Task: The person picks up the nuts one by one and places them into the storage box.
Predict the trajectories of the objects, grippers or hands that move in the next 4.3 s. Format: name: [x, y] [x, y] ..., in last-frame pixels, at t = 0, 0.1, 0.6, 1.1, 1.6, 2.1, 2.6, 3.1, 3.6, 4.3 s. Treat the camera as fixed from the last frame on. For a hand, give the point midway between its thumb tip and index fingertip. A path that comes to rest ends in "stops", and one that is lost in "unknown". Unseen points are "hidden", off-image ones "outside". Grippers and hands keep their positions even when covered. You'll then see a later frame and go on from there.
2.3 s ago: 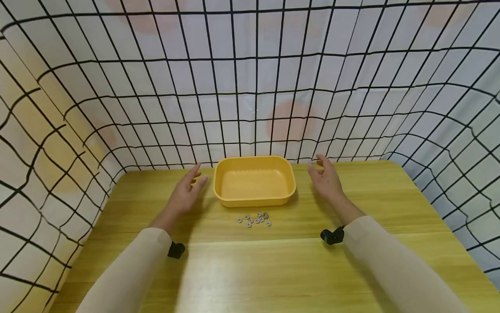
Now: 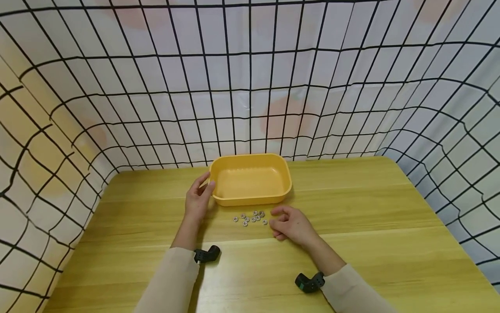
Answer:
small silver hex nut: [265, 223] [265, 223] [265, 223] [264, 223] [263, 224] [262, 222] [264, 207] [261, 184] [254, 170] [252, 174]
right hand: [273, 217] [271, 219] [267, 223] [267, 224] [265, 227] [264, 224] [266, 210] [263, 187] [257, 173] [255, 175]

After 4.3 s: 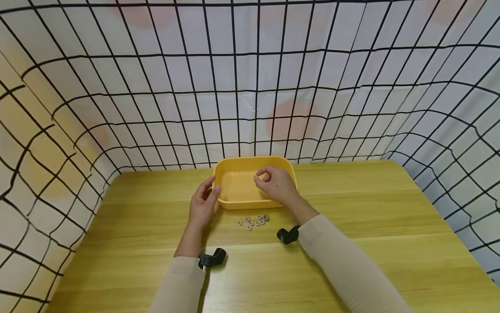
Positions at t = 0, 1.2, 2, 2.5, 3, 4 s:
right hand: [259, 178] [262, 174] [293, 180] [294, 207] [287, 215] [270, 219]

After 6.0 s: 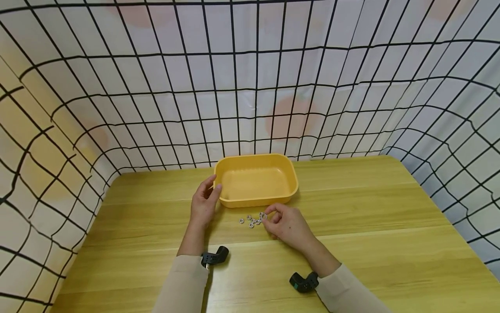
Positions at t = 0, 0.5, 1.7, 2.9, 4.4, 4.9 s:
larger silver hex nut: [265, 216] [264, 209] [262, 179] [264, 191] hidden hidden
right hand: [266, 219] [267, 214] [265, 181] [262, 175] [264, 189] [263, 214]

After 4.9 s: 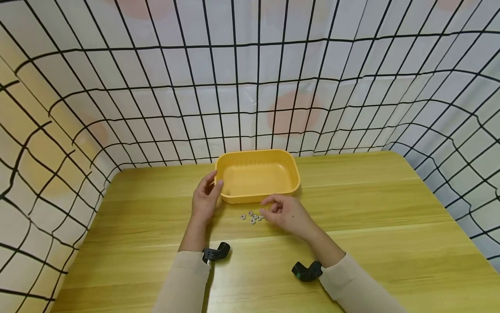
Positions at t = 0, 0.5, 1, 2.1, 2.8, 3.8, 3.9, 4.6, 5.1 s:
small silver hex nut: [263, 215] [263, 215] [260, 217] [258, 219] [260, 213] [271, 190] [271, 189] [265, 175] [265, 172]
right hand: [265, 210] [267, 219] [261, 220] [261, 222] [262, 216] [274, 192] [274, 190] [268, 176] [268, 173]

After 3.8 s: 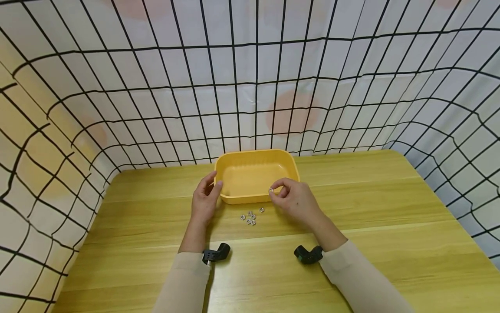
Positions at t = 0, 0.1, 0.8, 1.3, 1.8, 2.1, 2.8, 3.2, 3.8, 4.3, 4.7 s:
small silver hex nut: [271, 190] [271, 189] [265, 175] [265, 173] [266, 190] stops
right hand: [274, 193] [274, 190] [268, 176] [268, 173] [267, 173] [268, 171] [269, 179] [268, 203] [269, 213] [263, 213] [263, 215]

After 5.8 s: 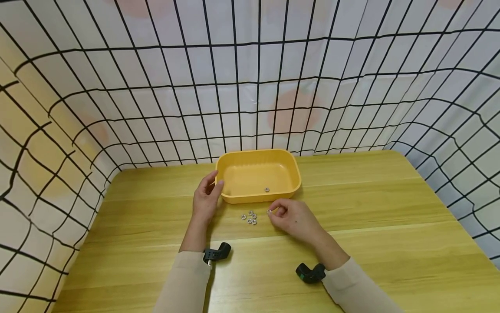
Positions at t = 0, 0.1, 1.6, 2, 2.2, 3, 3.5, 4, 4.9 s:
small silver hex nut: [270, 211] [272, 210] [271, 183] [267, 174] [264, 174] [261, 174] [250, 180] stops
right hand: [272, 214] [274, 213] [275, 187] [270, 176] [267, 175] [264, 174] [264, 174] [263, 172] [262, 198]

